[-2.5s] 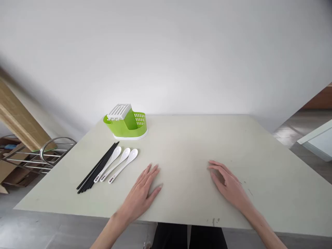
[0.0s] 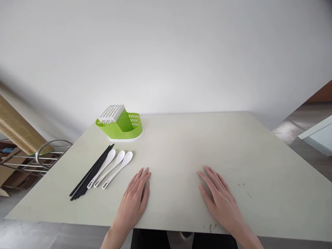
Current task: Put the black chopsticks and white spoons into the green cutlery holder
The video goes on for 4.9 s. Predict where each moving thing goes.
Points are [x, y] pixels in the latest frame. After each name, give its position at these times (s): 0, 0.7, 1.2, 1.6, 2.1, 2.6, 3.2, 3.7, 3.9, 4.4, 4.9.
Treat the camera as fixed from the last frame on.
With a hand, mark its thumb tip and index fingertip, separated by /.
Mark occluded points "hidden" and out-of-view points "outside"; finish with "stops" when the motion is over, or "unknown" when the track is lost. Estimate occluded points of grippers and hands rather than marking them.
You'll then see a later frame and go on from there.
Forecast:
green cutlery holder: [120, 126] [117, 127] [129, 128] [157, 125] [176, 125] [184, 124] stops
black chopsticks: [91, 174] [91, 174] [91, 174] [91, 174] [91, 174] [91, 174] [94, 172] [91, 171] [91, 164] [89, 153] [151, 169]
left hand: [148, 187]/[153, 172] [147, 189]/[152, 173] [147, 189]/[152, 175] [148, 188]/[152, 174] [149, 188]/[152, 174] [105, 174]/[105, 166] [100, 171]/[91, 168] [93, 169]/[89, 170] [90, 166]/[89, 169] [94, 158]/[90, 158] [146, 175]/[149, 173]
right hand: [201, 189]/[198, 171] [137, 146]/[131, 133] [149, 141]/[142, 130] [176, 139]/[172, 129] [193, 138]/[190, 127] [201, 143]/[200, 129] [225, 180]/[230, 166] [225, 179]/[228, 167] [225, 179]/[227, 167] stops

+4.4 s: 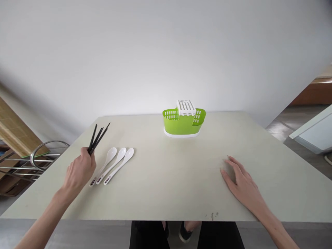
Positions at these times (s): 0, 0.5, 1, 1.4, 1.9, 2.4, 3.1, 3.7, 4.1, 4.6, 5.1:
three white spoons: [114, 164] [114, 164] [114, 164] [114, 164] [116, 160] [122, 156] [201, 164] [206, 166] [202, 171] stops
black chopsticks: [91, 149] [153, 164] [158, 169] stops
left hand: [96, 153]/[92, 154] [147, 170]/[150, 169] [165, 176]/[158, 158] [145, 166]/[143, 157] [122, 168]/[101, 160] [122, 162]/[117, 167] [197, 170]/[193, 171] [200, 176]/[197, 167] [191, 172]/[187, 161] [130, 153]/[130, 157] [132, 157]/[132, 162]
right hand: [224, 171]/[224, 162] [223, 171]/[223, 162] [224, 171]/[223, 162] [224, 171]/[223, 162] [224, 172]/[222, 162] [224, 171]/[222, 162] [224, 169]/[222, 161] [225, 168]/[222, 160] [229, 169]/[224, 160] [231, 153]/[225, 143] [197, 133]/[192, 120]

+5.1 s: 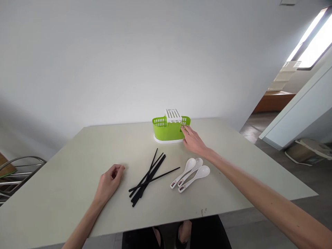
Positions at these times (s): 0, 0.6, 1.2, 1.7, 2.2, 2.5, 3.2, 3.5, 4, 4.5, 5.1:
green cutlery holder: [171, 129] [176, 132] [179, 134] stops
black chopsticks: hidden hidden hidden hidden hidden [144, 162] [180, 173] [183, 167] [184, 169] [186, 177] [174, 193]
left hand: [124, 166]/[123, 172] [127, 168]/[125, 173] [153, 177]/[146, 177] [149, 177]/[146, 180] [147, 174]/[145, 179] [143, 170]/[140, 180] [164, 180]/[177, 190] [166, 181]/[175, 195] [173, 185]/[183, 194] [171, 187]/[173, 204] [168, 166]/[170, 176]
right hand: [185, 139]/[180, 128] [191, 145]/[186, 137] [212, 156]/[212, 149] [220, 165]/[218, 159] [220, 165]/[219, 160] [220, 163]/[219, 159] [178, 155]/[181, 171] [178, 149]/[183, 164] [177, 151]/[182, 168] [174, 163]/[183, 184] [161, 196]/[178, 213]

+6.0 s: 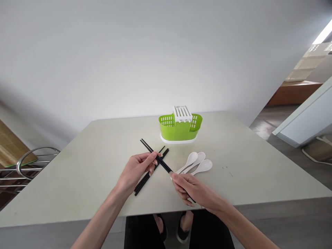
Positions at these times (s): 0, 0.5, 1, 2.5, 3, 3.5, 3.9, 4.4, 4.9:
black chopsticks: [164, 165] [165, 155] [147, 101] [171, 114] stops
black chopsticks: hidden hidden hidden [150, 161] [150, 161] [150, 161] [151, 162] [150, 164] [141, 160]
left hand: [159, 152]/[159, 161] [160, 143]/[160, 153] [146, 94]/[147, 102] [153, 147]/[149, 150] [153, 162]/[147, 164] [154, 162]/[147, 164] [153, 163]/[147, 164] [152, 164]/[147, 164] [140, 162]/[138, 166]
right hand: [171, 173]/[184, 190] [179, 168]/[190, 182] [228, 151]/[232, 162] stops

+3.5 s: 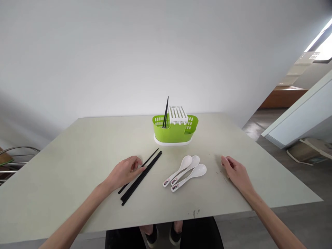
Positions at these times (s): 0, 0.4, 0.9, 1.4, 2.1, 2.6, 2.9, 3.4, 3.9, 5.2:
black chopsticks: [142, 167] [141, 169] [140, 172] [131, 166] [124, 165] [136, 153] [152, 167] [152, 184] [154, 181] [144, 129]
left hand: [145, 167]/[139, 168] [145, 168]/[139, 168] [144, 169]/[138, 169] [131, 167]/[129, 171] [126, 166]/[121, 172] [139, 155]/[136, 155] [154, 159]/[152, 158] [153, 170]/[155, 170] [157, 174]/[157, 177] [145, 122]/[141, 130]
right hand: [222, 157]/[225, 169] [222, 157]/[225, 168] [222, 158]/[225, 169] [222, 158]/[225, 169] [222, 157]/[225, 169] [217, 160]/[220, 171] [181, 210]/[174, 204] [174, 218]/[169, 229] [177, 211]/[171, 225] [190, 186]/[184, 186]

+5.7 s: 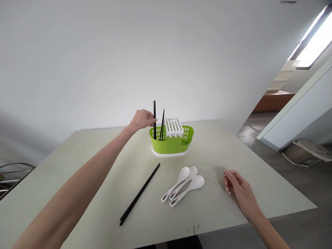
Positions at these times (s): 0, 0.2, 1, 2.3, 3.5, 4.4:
black chopsticks: [155, 122] [157, 124] [161, 127] stops
black chopsticks: [141, 193] [141, 193] [141, 193] [127, 188] [130, 173] [126, 179]
left hand: [158, 122]/[154, 123] [161, 126]/[156, 126] [152, 122]/[150, 123] [122, 191]/[123, 196] [135, 173]/[138, 173] [133, 181]/[134, 179]
right hand: [225, 171]/[223, 178] [219, 173]/[219, 181] [217, 174]/[217, 181] [218, 176]/[218, 181] [142, 187]/[142, 192] [142, 194]/[140, 197]

